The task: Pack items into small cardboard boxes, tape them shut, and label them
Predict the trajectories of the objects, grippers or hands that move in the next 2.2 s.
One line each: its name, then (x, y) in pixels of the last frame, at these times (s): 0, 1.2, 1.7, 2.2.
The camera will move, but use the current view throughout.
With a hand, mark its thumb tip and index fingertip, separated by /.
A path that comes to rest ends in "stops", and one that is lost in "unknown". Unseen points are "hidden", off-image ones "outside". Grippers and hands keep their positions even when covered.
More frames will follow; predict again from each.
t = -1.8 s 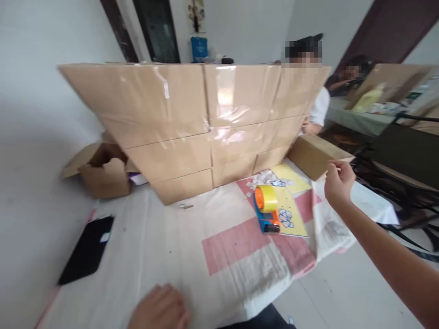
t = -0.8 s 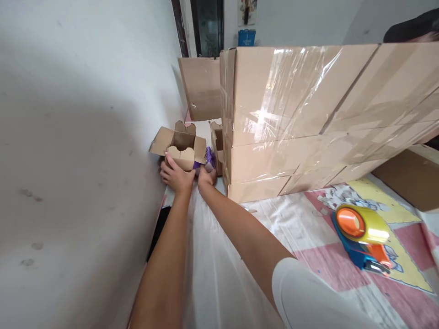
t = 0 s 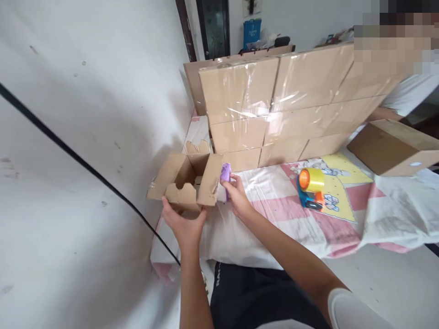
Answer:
small cardboard box with taped flaps: (189, 185) (267, 194) stops
purple tissue pack: (224, 181) (316, 230) (329, 312) (344, 259)
left hand: (205, 206)/(162, 195) (231, 226)/(207, 208) unknown
right hand: (223, 180)/(229, 175) (335, 253)/(348, 212) (346, 308)/(338, 265) (345, 270)/(310, 233)

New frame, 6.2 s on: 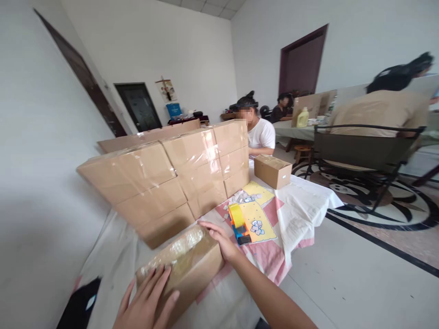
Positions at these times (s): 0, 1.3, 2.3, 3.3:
small cardboard box with taped flaps: (182, 270) (194, 259) (188, 263) (184, 262)
left hand: (169, 297)/(174, 270) (99, 295)/(85, 307) (98, 286)/(89, 292) (187, 293)/(189, 258)
right hand: (209, 230)/(201, 224) (207, 230)/(203, 224) (208, 231)/(203, 226) (238, 216)/(248, 201)

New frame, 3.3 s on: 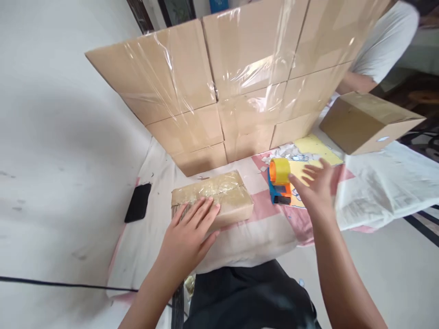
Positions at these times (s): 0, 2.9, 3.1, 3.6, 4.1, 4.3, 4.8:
strip of clear tape: hidden (180, 275) (189, 268) (207, 254) (194, 202) (195, 196) (192, 196)
left hand: (215, 231)/(221, 204) (176, 271)/(188, 267) (189, 261)/(196, 266) (217, 256)/(221, 247) (193, 217)/(187, 202) (197, 217)/(185, 203) (203, 217)/(190, 204)
right hand: (287, 177)/(309, 162) (290, 176)/(299, 173) (245, 247)/(248, 221) (194, 238)/(200, 246) (182, 188)/(190, 190) (185, 178)/(190, 181) (178, 181)/(187, 191)

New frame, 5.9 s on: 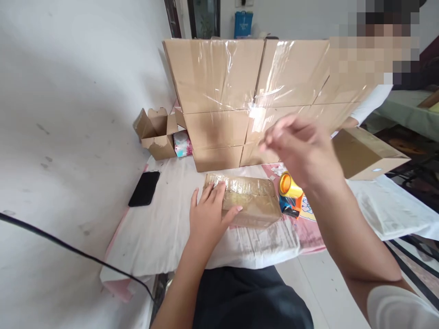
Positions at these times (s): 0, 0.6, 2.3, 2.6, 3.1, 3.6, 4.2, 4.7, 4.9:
small cardboard box with taped flaps: (243, 201) (241, 201) (240, 197) (238, 195) (235, 191) (239, 196) (246, 193) (247, 195) (252, 197)
strip of clear tape: (263, 152) (224, 189) hidden hidden hidden hidden hidden hidden hidden
small white label: hidden hidden hidden hidden hidden hidden hidden (323, 196) (325, 184)
left hand: (238, 204)/(226, 183) (223, 207)/(220, 199) (236, 214)/(239, 192) (236, 216)/(240, 193) (237, 216)/(238, 193) (235, 214)/(236, 193) (235, 210)/(233, 192) (236, 210)/(234, 193) (240, 213)/(235, 196)
right hand: (272, 130)/(280, 133) (225, 185)/(229, 177) (306, 243)/(301, 236) (302, 242)/(297, 235) (304, 243)/(299, 236) (298, 252)/(295, 231) (317, 205)/(307, 195) (316, 193)/(315, 197) (321, 185)/(320, 188)

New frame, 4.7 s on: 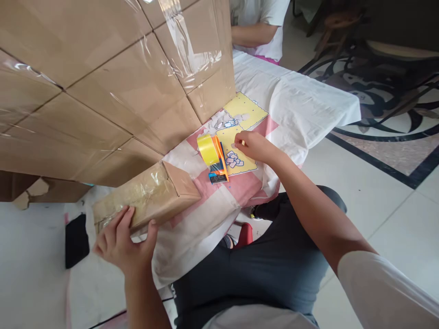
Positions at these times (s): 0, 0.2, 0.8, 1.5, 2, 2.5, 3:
small white label: (243, 143) (228, 134) (181, 178) (184, 181) stops
right hand: (235, 144)/(238, 148) (224, 139)/(227, 141) (188, 181)/(182, 183) (190, 183)/(183, 184) (197, 194)/(182, 179) (196, 196)/(179, 184) (194, 194)/(178, 179)

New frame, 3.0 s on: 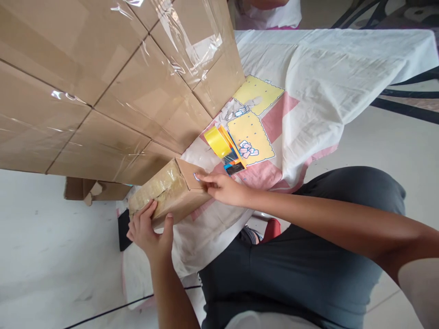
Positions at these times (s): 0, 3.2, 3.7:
small cardboard box with notched flaps: (93, 190) (71, 185) (61, 190)
left hand: (170, 211)/(156, 202) (97, 187)/(97, 195) (92, 194)/(94, 195)
right hand: (208, 188)/(192, 175) (112, 175)/(119, 173) unknown

